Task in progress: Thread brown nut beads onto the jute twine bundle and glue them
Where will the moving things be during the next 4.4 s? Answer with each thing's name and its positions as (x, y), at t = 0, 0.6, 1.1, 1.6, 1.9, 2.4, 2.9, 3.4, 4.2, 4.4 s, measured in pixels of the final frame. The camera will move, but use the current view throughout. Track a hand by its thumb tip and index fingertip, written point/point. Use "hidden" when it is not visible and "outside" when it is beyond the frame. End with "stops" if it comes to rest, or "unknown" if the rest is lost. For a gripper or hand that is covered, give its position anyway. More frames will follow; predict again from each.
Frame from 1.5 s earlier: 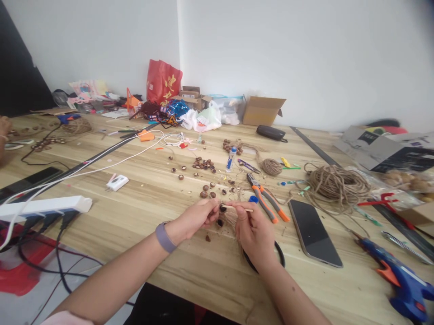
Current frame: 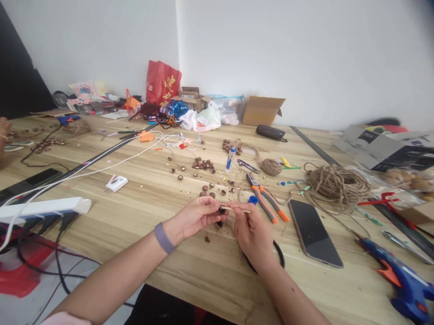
thin wooden stick: (236, 209) (247, 198) (245, 200) (248, 198) (248, 198) (248, 199) (244, 200) stops
brown nut shell bead: (222, 210) (232, 199) (230, 200) (233, 199) (233, 198) (233, 199) (229, 201) stops
left hand: (223, 205)/(216, 207) (197, 192)/(194, 184) (197, 196)/(194, 187) (198, 192)/(193, 187) (201, 189)/(191, 185) (199, 198)/(192, 186) (202, 187)/(194, 187) (203, 183)/(204, 190) (202, 187)/(205, 187) (204, 189)/(205, 191)
right hand: (236, 209)/(228, 208) (250, 194)/(244, 199) (248, 194)/(243, 200) (250, 193)/(245, 198) (250, 193)/(245, 198) (250, 194)/(244, 198) (247, 194)/(241, 200) (246, 196)/(240, 201) stops

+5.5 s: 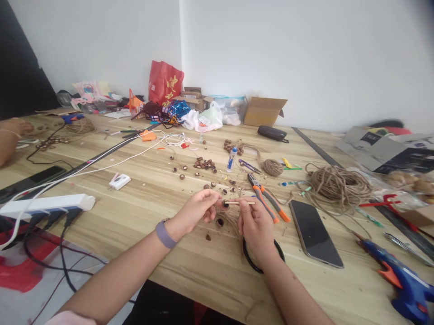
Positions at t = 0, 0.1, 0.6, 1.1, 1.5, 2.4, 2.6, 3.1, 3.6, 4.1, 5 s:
thin wooden stick: (240, 202) (239, 203) (238, 206) (237, 204) (237, 205) (237, 204) (241, 203) (267, 188) (240, 197) stops
brown nut shell bead: (225, 204) (224, 204) (224, 206) (221, 201) (221, 202) (212, 189) (212, 189) (213, 192) (215, 195) (216, 198) (218, 205)
left hand: (222, 196)/(220, 198) (225, 197)/(221, 204) (225, 203)/(220, 204) (222, 197)/(219, 202) (222, 201)/(218, 198) (212, 191)/(211, 186) (211, 189)/(210, 186) (211, 192)/(212, 190) (215, 193)/(214, 192) (217, 193)/(217, 196) (222, 199)/(220, 203)
right hand: (241, 199)/(233, 202) (240, 200)/(233, 203) (238, 204)/(232, 205) (238, 203)/(232, 206) (238, 203)/(232, 205) (237, 203)/(231, 205) (244, 200)/(235, 202) (277, 191)/(265, 188) (234, 206)/(232, 211) (231, 202)/(226, 201) (227, 209)/(218, 206)

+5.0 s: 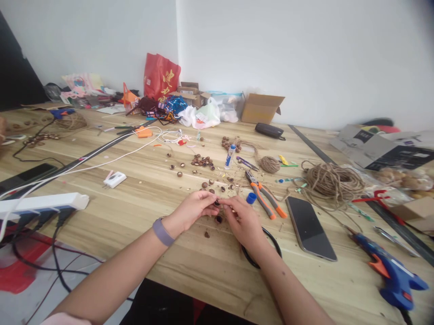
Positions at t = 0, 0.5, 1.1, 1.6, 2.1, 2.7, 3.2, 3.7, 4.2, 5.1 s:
thin wooden stick: (237, 191) (237, 192) (237, 192) (237, 193) (237, 205) (236, 193) (234, 194) (229, 196) (241, 203) (232, 204)
right hand: (226, 206)/(217, 203) (225, 208)/(216, 205) (222, 209)/(217, 209) (224, 208)/(219, 208) (248, 197)/(232, 203) (227, 204)/(222, 204) (225, 206)/(222, 211) (222, 210)/(219, 212) (237, 201)/(225, 197) (228, 203)/(221, 203)

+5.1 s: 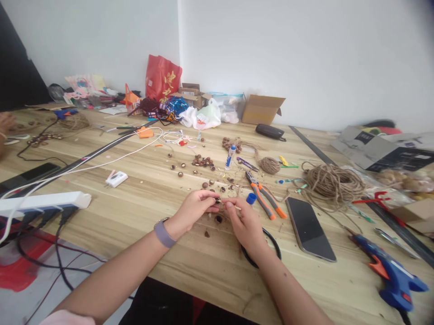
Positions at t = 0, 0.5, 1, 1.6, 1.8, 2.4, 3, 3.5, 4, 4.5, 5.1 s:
left hand: (216, 200)/(221, 196) (218, 202)/(221, 196) (218, 202)/(220, 195) (220, 201)/(220, 195) (220, 201)/(222, 195) (219, 196)/(221, 195) (225, 202)/(225, 195) stops
right hand: (228, 203)/(221, 203) (228, 201)/(221, 202) (230, 200)/(222, 201) (231, 200)/(223, 199) (232, 199)/(224, 199) (232, 199)/(224, 200) (232, 199)/(225, 199) (233, 199)/(224, 198) (236, 196)/(226, 199) (233, 198)/(224, 202) (233, 200)/(226, 203)

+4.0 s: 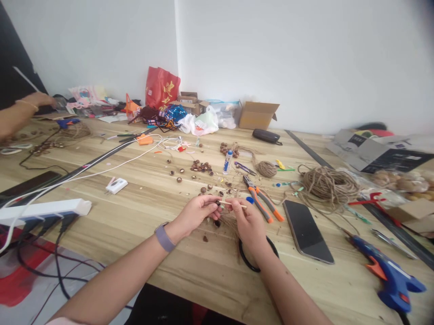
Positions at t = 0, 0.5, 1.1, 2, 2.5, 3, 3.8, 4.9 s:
right hand: (233, 200)/(224, 203) (230, 202)/(222, 206) (230, 203)/(223, 207) (232, 204)/(225, 209) (232, 203)/(226, 207) (232, 204)/(227, 208) (232, 203)/(225, 207) (232, 201)/(228, 211)

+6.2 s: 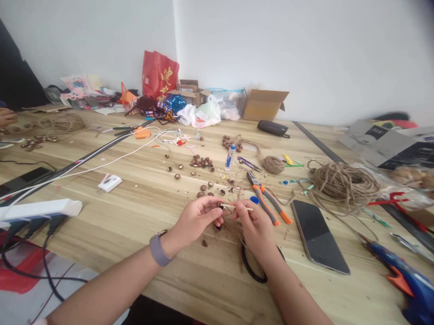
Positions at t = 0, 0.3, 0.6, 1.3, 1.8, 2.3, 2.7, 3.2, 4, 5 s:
right hand: (237, 202)/(230, 211) (237, 203)/(229, 210) (237, 203)/(229, 210) (237, 203)/(230, 211) (237, 203)/(231, 213) (238, 202)/(234, 217) (246, 198)/(237, 207) (237, 203)/(230, 211) (228, 211)/(227, 213) (228, 210)/(224, 211)

